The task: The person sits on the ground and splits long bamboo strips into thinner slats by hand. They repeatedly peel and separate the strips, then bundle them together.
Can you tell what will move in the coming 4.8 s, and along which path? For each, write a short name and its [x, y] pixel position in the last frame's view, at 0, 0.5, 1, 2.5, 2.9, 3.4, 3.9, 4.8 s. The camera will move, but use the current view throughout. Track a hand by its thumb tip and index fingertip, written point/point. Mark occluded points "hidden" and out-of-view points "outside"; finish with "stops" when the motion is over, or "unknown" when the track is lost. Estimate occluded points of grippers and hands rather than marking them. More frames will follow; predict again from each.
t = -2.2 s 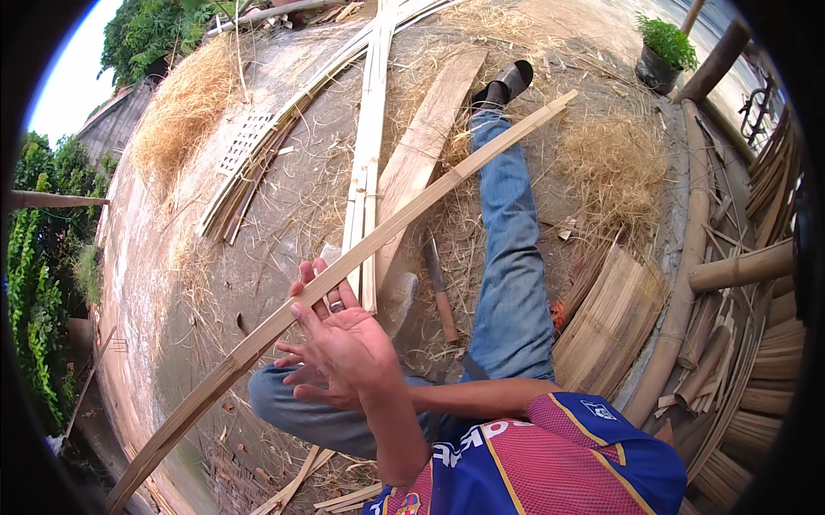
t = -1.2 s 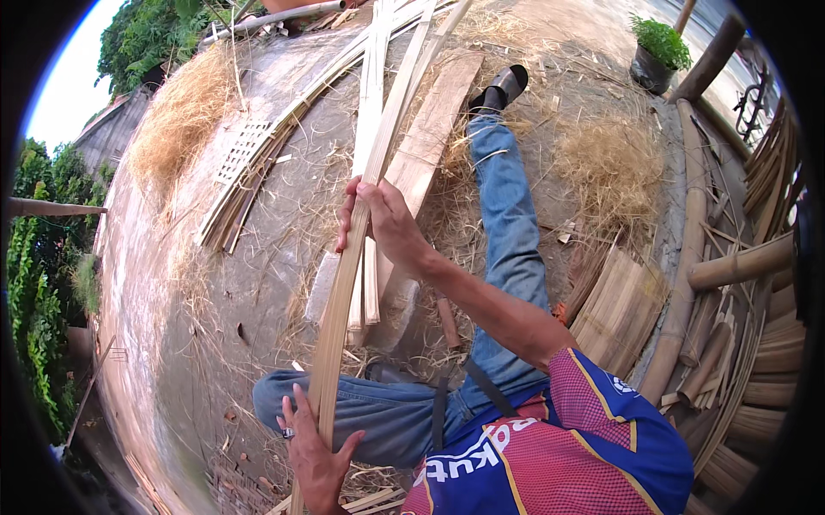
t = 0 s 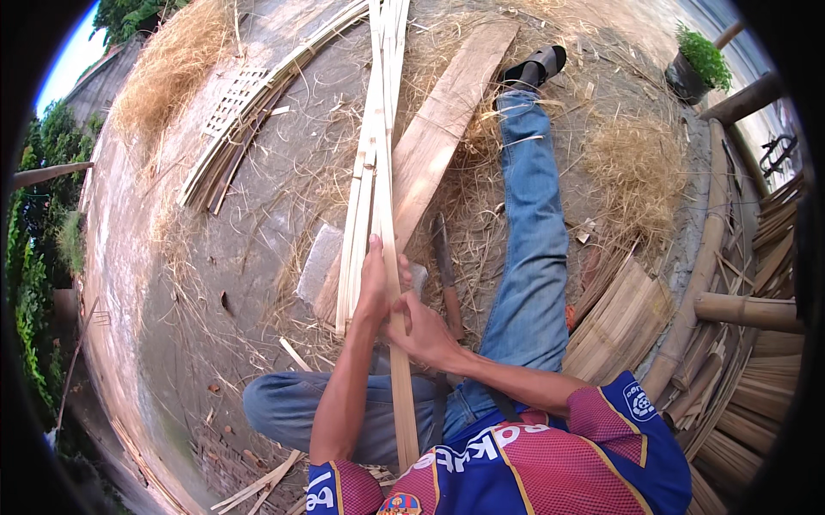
bunch of long pale bamboo strips: [388, 238] [398, 239] [399, 237] [394, 234] [391, 238] [388, 255] [384, 235] [398, 218]
left hand: [376, 237]/[398, 243] [394, 244]/[405, 247] [402, 247]/[398, 243] [391, 241]/[398, 232] [381, 234]/[391, 227] [373, 220]/[392, 220] [398, 223]/[399, 231] [392, 310]/[426, 303]
right hand: [386, 330]/[402, 306] [403, 321]/[407, 297] [411, 316]/[424, 281] [406, 328]/[403, 338] [399, 337]/[404, 356] [392, 325]/[401, 329] [383, 336]/[403, 329] [392, 180]/[384, 196]

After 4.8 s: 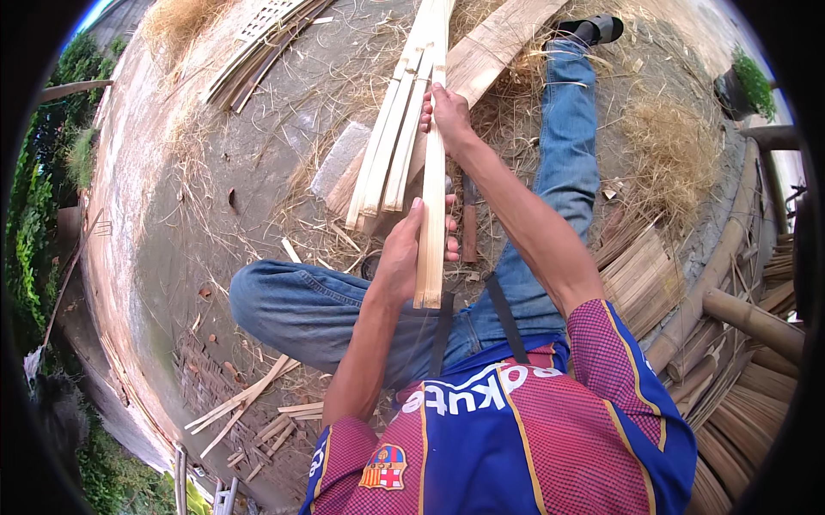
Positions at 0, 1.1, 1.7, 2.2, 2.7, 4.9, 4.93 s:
bunch of long pale bamboo strips: [437, 116] [444, 107] [444, 113] [441, 115] [449, 111] [428, 127] [425, 128]
left hand: [416, 200]/[451, 203] [430, 170]/[454, 185] [429, 176]/[448, 186] [429, 176]/[449, 186] [438, 195]/[460, 205] [402, 286]/[415, 300] [399, 279]/[412, 289]
right hand: [436, 84]/[424, 99] [446, 215]/[447, 224] [448, 221]/[449, 225] [450, 230]/[449, 234] [453, 221]/[457, 223] [425, 135]/[410, 151] [420, 138]/[405, 154]

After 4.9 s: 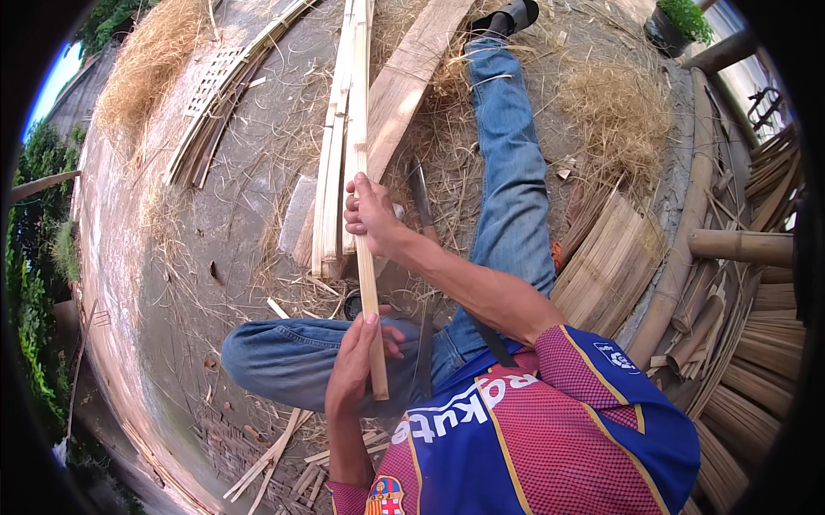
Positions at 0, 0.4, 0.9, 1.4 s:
bunch of long pale bamboo strips: [360, 161] [342, 153] [340, 163] [335, 148]
left hand: [369, 308]/[385, 314] [335, 239]/[348, 260] [336, 227]/[347, 250] [331, 211]/[339, 234]
right hand: [360, 171]/[351, 190] [339, 169]/[327, 190] [379, 166]/[366, 187] [420, 173]/[421, 172]

